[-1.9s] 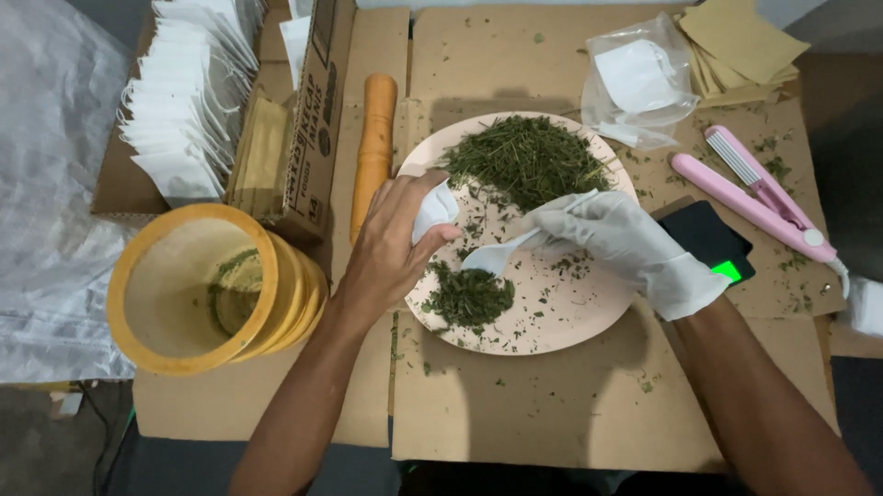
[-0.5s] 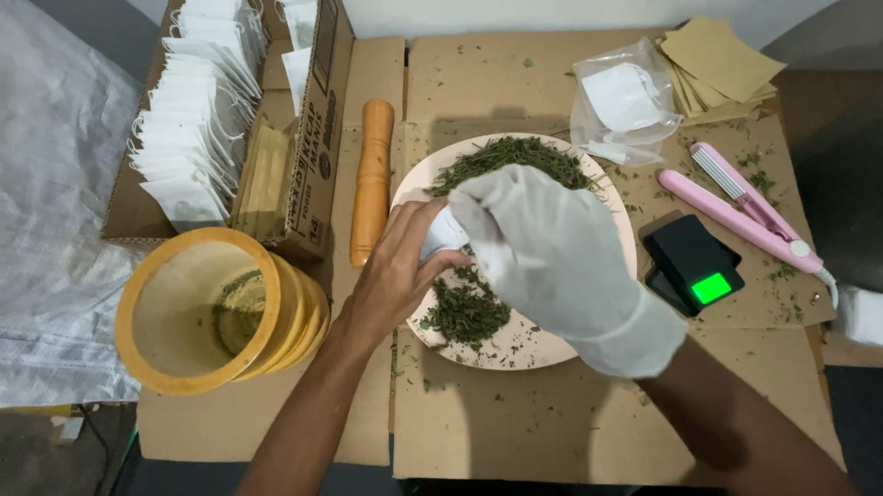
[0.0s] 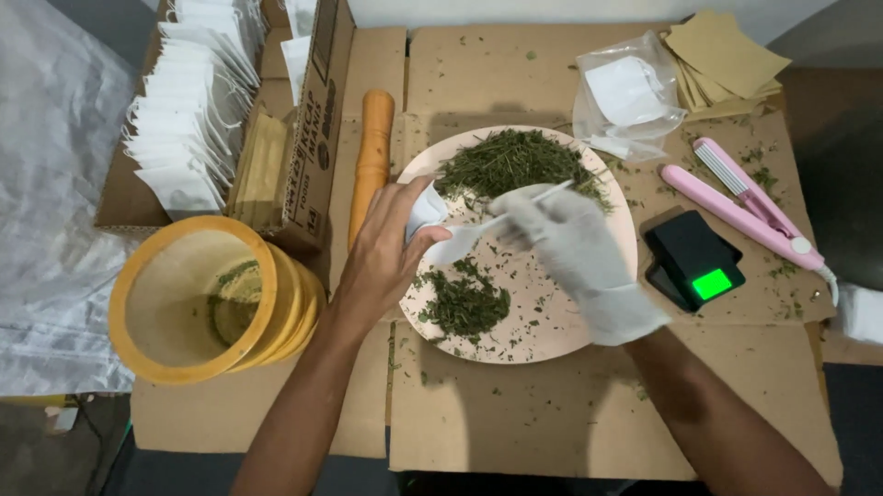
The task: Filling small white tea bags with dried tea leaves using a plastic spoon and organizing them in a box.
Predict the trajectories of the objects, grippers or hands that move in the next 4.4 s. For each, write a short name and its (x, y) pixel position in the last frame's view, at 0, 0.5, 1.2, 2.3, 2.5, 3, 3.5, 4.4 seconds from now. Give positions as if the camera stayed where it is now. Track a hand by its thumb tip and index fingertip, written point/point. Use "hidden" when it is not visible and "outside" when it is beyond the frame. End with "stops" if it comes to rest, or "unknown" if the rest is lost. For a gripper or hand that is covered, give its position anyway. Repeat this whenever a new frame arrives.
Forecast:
white plastic spoon: (491, 223) (520, 225) (493, 250) (547, 191) (535, 183) (517, 182) (525, 213) (535, 255)
small white tea bag: (426, 211) (423, 213) (428, 215) (439, 225) stops
left hand: (454, 235)/(434, 177) (449, 234)/(432, 176) (453, 237)/(437, 179) (467, 252)/(451, 189) (467, 257)/(454, 194) (469, 256)/(455, 194) (462, 259)/(455, 194) (464, 245)/(449, 192)
right hand: (501, 199)/(494, 209) (529, 197)/(519, 218) (516, 232)/(504, 240) (584, 149)/(560, 167) (561, 142)/(543, 167) (527, 150)/(519, 170) (467, 183)/(503, 236) (542, 225)/(534, 248)

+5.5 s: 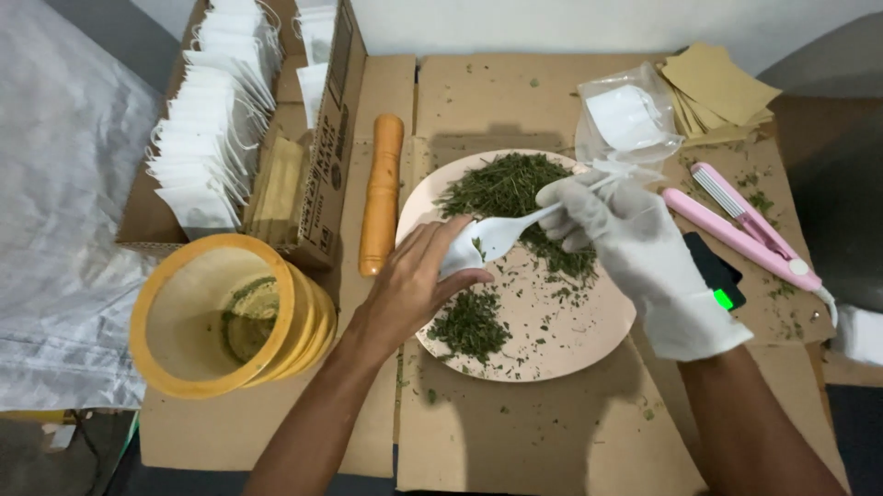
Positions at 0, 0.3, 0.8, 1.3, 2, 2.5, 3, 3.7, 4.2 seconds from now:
white plastic spoon: (535, 216) (494, 241) (528, 238) (524, 282) (581, 212) (541, 203) (528, 232) (528, 270) (536, 293)
left hand: (490, 283)/(470, 219) (487, 277)/(467, 219) (477, 257)/(460, 208) (477, 264)/(460, 208) (476, 278)/(466, 216) (479, 278)/(470, 217) (479, 275)/(467, 220) (478, 266)/(464, 216) (477, 267)/(465, 217)
right hand: (553, 186)/(541, 200) (518, 221)/(509, 224) (542, 219)/(532, 223) (534, 256)/(530, 273) (608, 177)/(585, 189) (551, 180)/(542, 196) (528, 234)/(529, 209) (551, 257)/(538, 267) (550, 264)/(542, 288)

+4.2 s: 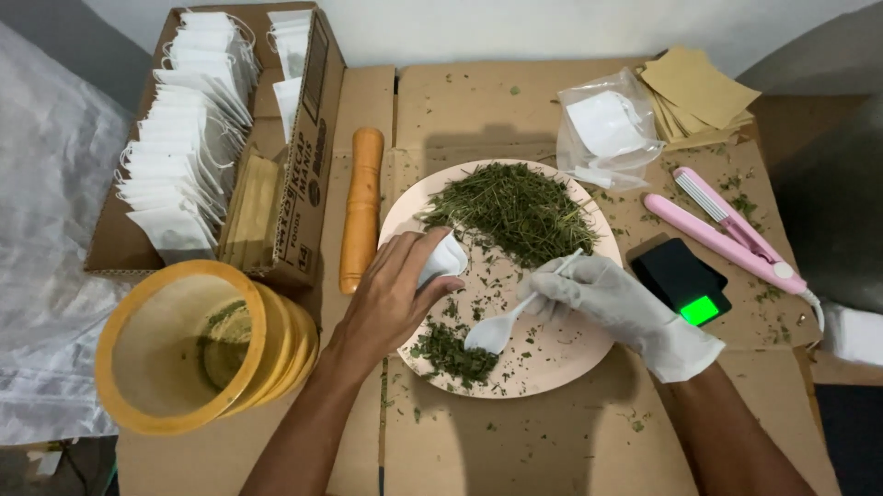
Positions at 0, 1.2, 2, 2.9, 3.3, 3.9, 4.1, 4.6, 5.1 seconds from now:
white plastic spoon: (521, 306) (534, 231) (546, 322) (536, 358) stops
small white tea bag: (443, 258) (452, 265) (444, 259) (445, 263) (451, 263) (462, 267) (469, 258) (481, 258) (496, 257)
left hand: (460, 282)/(447, 231) (470, 295)/(457, 240) (455, 279)/(446, 234) (460, 279)/(452, 235) (455, 288)/(452, 245) (456, 276)/(466, 262) (452, 267)/(456, 256) (463, 274)/(464, 261) (459, 272)/(464, 258)
right hand: (534, 277)/(528, 300) (548, 210)/(537, 225) (556, 333)/(546, 325) (464, 264)/(463, 252) (482, 244)/(479, 235) (481, 266)/(477, 246) (478, 283)/(483, 243) (467, 281)/(468, 254) (461, 284)/(468, 259)

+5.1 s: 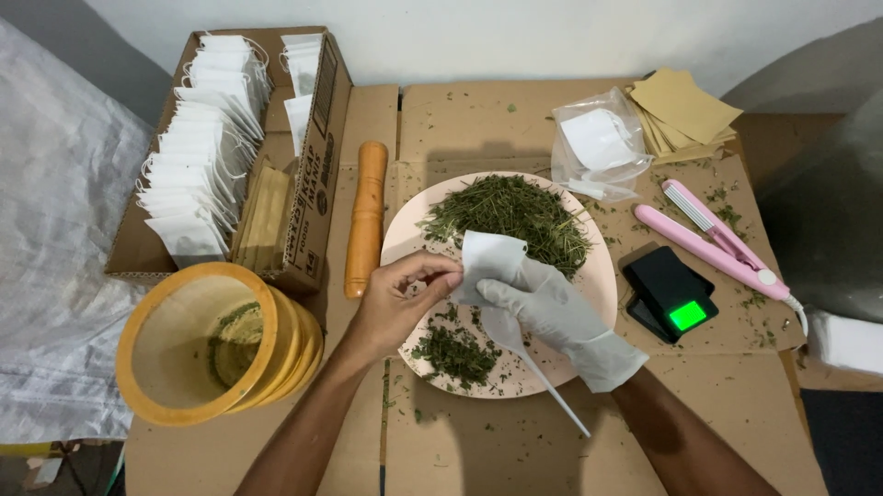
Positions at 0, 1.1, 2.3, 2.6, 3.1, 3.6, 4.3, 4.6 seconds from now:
small white tea bag: (490, 265) (490, 277) (478, 276) (469, 270) (464, 262) (465, 262) (476, 265) (481, 268)
left hand: (454, 278)/(459, 265) (461, 294)/(466, 282) (457, 287)/(461, 276) (452, 279)/(450, 275) (455, 277)/(455, 271) (452, 285)/(454, 257) (450, 291)/(451, 247) (447, 283)/(451, 248)
right hand: (456, 290)/(463, 267) (453, 293)/(459, 264) (453, 306)/(456, 285) (463, 293)/(471, 281) (481, 278)/(482, 274) (488, 261)/(485, 244) (482, 271)/(493, 253) (488, 265)/(495, 251)

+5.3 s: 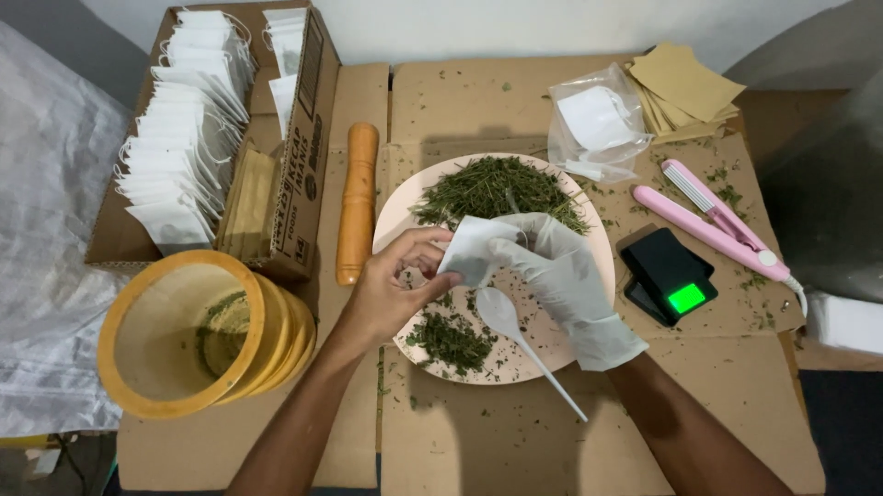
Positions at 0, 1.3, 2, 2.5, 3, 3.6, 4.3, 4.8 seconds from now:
small white tea bag: (476, 249) (661, 246) (661, 246) (657, 244) (621, 220) (316, 163) (143, 209) (176, 222)
left hand: (453, 282)/(446, 236) (438, 266)/(440, 246) (429, 267)/(433, 250) (435, 265)/(438, 249) (451, 254)/(458, 246) (335, 211)/(330, 180) (146, 226)/(97, 166) (172, 234)/(152, 211)
right hand: (480, 253)/(488, 231) (746, 229)/(769, 212) (709, 237)/(724, 219) (696, 231)/(714, 211) (650, 212)/(657, 192) (350, 200)/(351, 141) (166, 191)/(175, 186) (200, 185)/(205, 183)

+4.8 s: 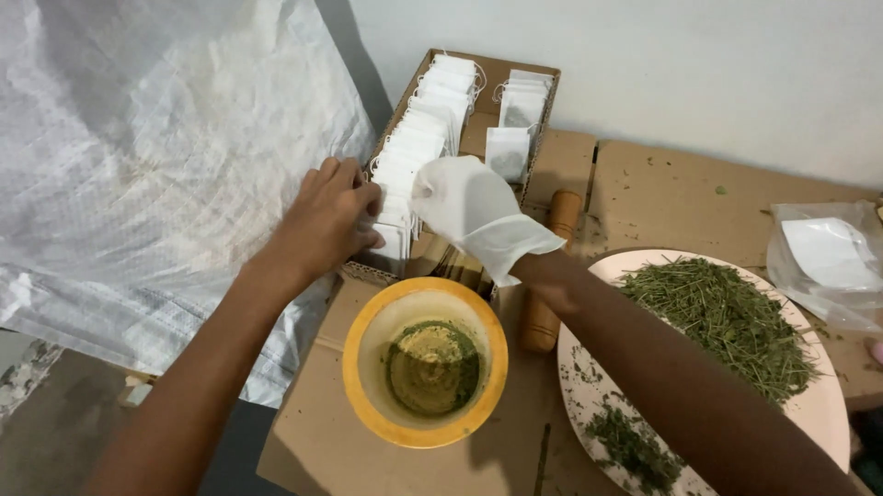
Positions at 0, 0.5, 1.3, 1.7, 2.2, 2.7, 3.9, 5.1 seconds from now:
clear plastic packet of empty tea bags: (828, 262) (828, 262) (828, 262) (828, 262) (828, 262) (828, 262) (827, 244) (848, 259)
left hand: (375, 244)/(371, 219) (378, 241)/(378, 224) (374, 226)/(371, 217) (372, 225)/(372, 212) (369, 220)/(373, 206) (406, 217)/(400, 199) (814, 285)/(807, 279) (853, 298)/(868, 276)
right hand: (421, 209)/(420, 207) (426, 218)/(441, 216) (387, 255)/(383, 271) (385, 258)/(388, 261) (395, 253)/(399, 253) (453, 211)/(446, 184) (847, 312)/(836, 294) (855, 302)/(845, 290)

